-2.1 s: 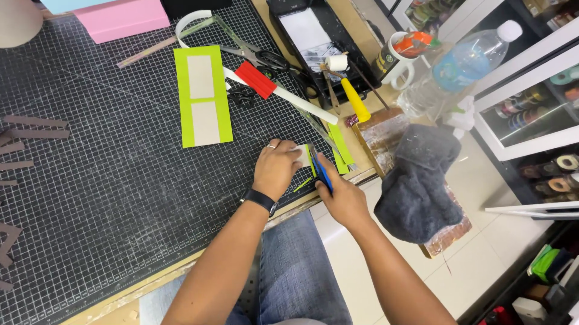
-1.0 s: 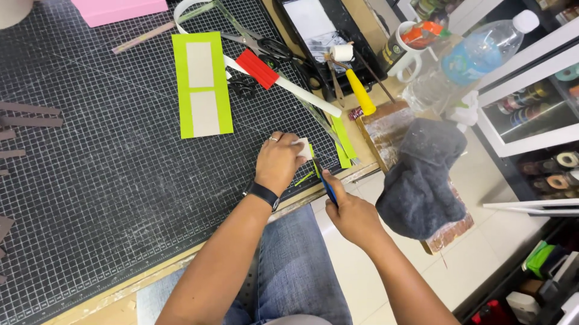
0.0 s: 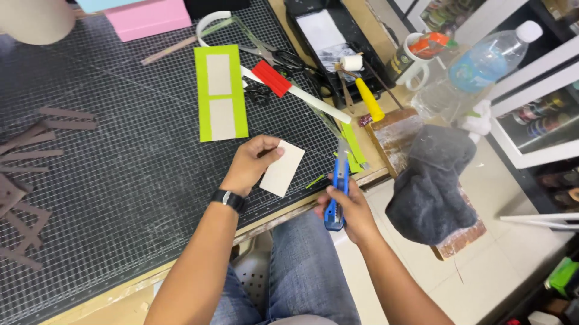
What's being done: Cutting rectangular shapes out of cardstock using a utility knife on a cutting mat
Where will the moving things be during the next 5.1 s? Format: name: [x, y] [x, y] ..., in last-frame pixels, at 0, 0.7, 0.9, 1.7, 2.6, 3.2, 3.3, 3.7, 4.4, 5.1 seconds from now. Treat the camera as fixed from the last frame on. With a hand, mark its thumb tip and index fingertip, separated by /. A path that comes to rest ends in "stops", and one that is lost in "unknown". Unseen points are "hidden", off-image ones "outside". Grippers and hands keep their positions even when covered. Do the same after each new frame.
blue utility knife: [338, 188] [320, 185] [319, 183] [327, 190] [323, 198] [326, 195] [330, 178] [317, 134] [301, 140] [269, 153]
small green card with white back: [282, 169] [280, 174] [279, 177] [233, 185] [236, 185] [239, 194] [232, 194] [215, 182] [197, 203] [207, 209]
red plastic scraper: [271, 79] [271, 79] [271, 79] [271, 79] [271, 79] [271, 79] [271, 79] [271, 79] [269, 72] [220, 187]
left hand: [282, 150]/[282, 143] [270, 159]/[267, 151] [269, 162]/[265, 154] [235, 199]/[238, 200] [245, 203]/[232, 164] [237, 206]/[249, 181] [231, 210]/[238, 180] [223, 195]/[217, 182] [190, 187]/[199, 180] [196, 190]/[208, 189]
right hand: [329, 188]/[330, 177] [309, 187]/[314, 171] [300, 194]/[314, 172] [313, 194]/[324, 178] [314, 199]/[323, 186] [318, 196]/[324, 187] [323, 186]/[331, 176] [324, 149]/[323, 128] [278, 87]/[281, 63] [235, 189]/[236, 178]

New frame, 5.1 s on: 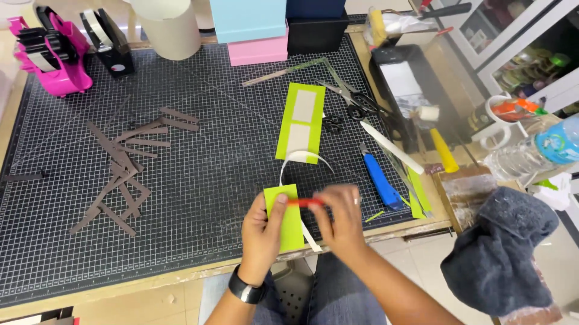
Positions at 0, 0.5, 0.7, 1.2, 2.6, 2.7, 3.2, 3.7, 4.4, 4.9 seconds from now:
small green card with white back: [286, 218] [288, 222] [278, 214] [275, 211] [303, 247] [310, 257] [308, 261] [288, 208] [293, 209] [300, 211]
red plastic scraper: [306, 201] [315, 201] [309, 230] [320, 235] [354, 231] [341, 231] [334, 233] [327, 247] [338, 225] [333, 268]
left hand: [282, 199]/[289, 201] [285, 200]/[294, 199] [273, 194]/[281, 192] [270, 191]/[278, 191] [318, 238]/[311, 247] [326, 250]/[317, 255] [326, 252]/[313, 257] [275, 193]/[276, 198] [292, 206]/[290, 192] [295, 211]/[291, 198]
right hand: [314, 206]/[315, 197] [319, 210]/[322, 201] [315, 232]/[317, 224] [324, 238]/[329, 226] [368, 228]/[363, 217] [353, 225]/[350, 215] [347, 224]/[342, 216] [329, 250]/[335, 237] [340, 231]/[347, 221] [329, 224]/[331, 227]

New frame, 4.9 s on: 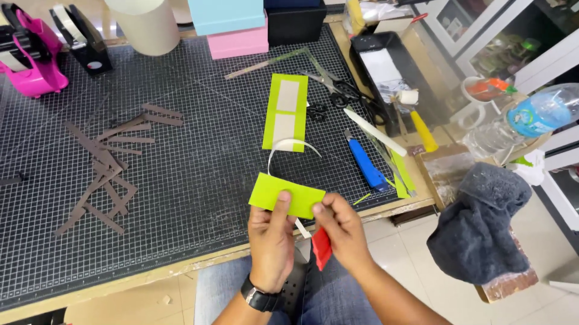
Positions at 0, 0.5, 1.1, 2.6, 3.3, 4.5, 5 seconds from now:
blue utility knife: [365, 163] [365, 163] [365, 163] [365, 163] [365, 163] [362, 153] [365, 148]
small green card with white back: [288, 197] [291, 220] [290, 206] [292, 210] [270, 205] hidden [215, 191]
red plastic scraper: [322, 246] [340, 246] [314, 217] [314, 262] [308, 264] [276, 193] [276, 193]
curled white paper strip: [269, 162] [269, 162] [269, 162] [269, 162] [269, 162] [244, 135] [182, 64]
left hand: [283, 196]/[278, 185] [291, 232]/[294, 225] [286, 197]/[292, 199] [289, 206]/[292, 209] [265, 200]/[272, 192] [242, 118]/[225, 99] [292, 123]/[263, 101]
right hand: [317, 208]/[319, 211] [322, 210]/[323, 214] [320, 219]/[318, 215] [304, 227]/[299, 225] [292, 235]/[292, 234] [358, 177]/[368, 162] [361, 175]/[369, 159]

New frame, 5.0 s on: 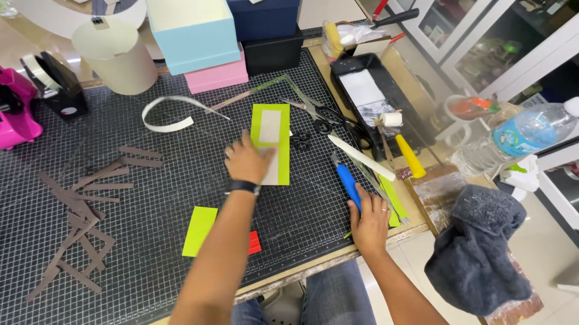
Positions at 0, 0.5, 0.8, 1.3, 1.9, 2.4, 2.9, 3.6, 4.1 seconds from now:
blue utility knife: [348, 183] [377, 182] [364, 190] [391, 167] [408, 225] [370, 219] [358, 212] stops
green cardstock sheet with white paneling: [271, 144] [271, 146] [298, 138] [330, 212] [333, 197] [342, 193] stops
left hand: [276, 152]/[245, 132] [271, 151]/[244, 123] [294, 148]/[267, 111] [322, 218]/[325, 187] [321, 193]/[325, 172] [330, 202]/[327, 189] stops
right hand: [350, 203]/[357, 186] [382, 199]/[384, 183] [365, 206]/[362, 191] [393, 177]/[394, 163] [406, 238]/[413, 217] [363, 230]/[370, 210] [357, 227]/[355, 197] [355, 228]/[349, 198] [357, 229]/[349, 201]

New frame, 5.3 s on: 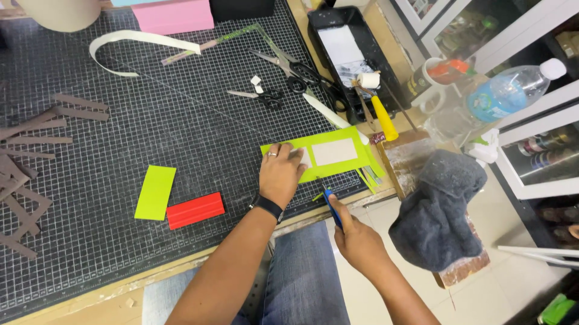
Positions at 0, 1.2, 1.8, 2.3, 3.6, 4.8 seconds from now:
blue utility knife: [333, 208] [337, 192] [329, 192] [323, 191] [344, 218] [351, 188]
green cardstock sheet with white paneling: [311, 156] [305, 162] [300, 163] [299, 160] [266, 163] [220, 141]
left hand: [305, 167]/[300, 151] [293, 160]/[314, 140] [293, 176]/[302, 154] [293, 175]/[302, 155] [280, 171]/[291, 149] [307, 180]/[305, 170]
right hand: [339, 232]/[331, 196] [330, 202]/[336, 188] [326, 206]/[326, 176] [320, 204]/[318, 174] [343, 234]/[341, 202] [343, 190]/[349, 167]

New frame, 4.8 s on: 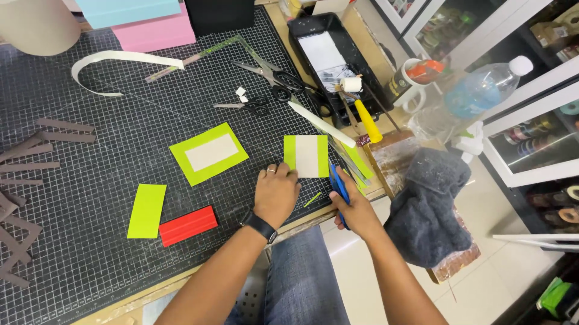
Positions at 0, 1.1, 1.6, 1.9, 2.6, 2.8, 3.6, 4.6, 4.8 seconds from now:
blue utility knife: [340, 190] [325, 164] [328, 173] [332, 185] [347, 214] [350, 219] [334, 186] [315, 164] [316, 167]
left hand: [298, 186]/[295, 176] [311, 175]/[309, 152] [311, 174]/[309, 152] [312, 174]/[310, 152] [310, 176]/[318, 152] [309, 168]/[305, 150] [299, 171]/[292, 152] [304, 178]/[297, 151] [304, 178]/[297, 150]
right hand: [333, 194]/[337, 171] [324, 175]/[323, 150] [329, 188]/[327, 166] [334, 201]/[331, 179] [345, 229]/[343, 199] [346, 231]/[349, 202] [331, 198]/[332, 173] [315, 178]/[312, 154] [316, 183]/[314, 158]

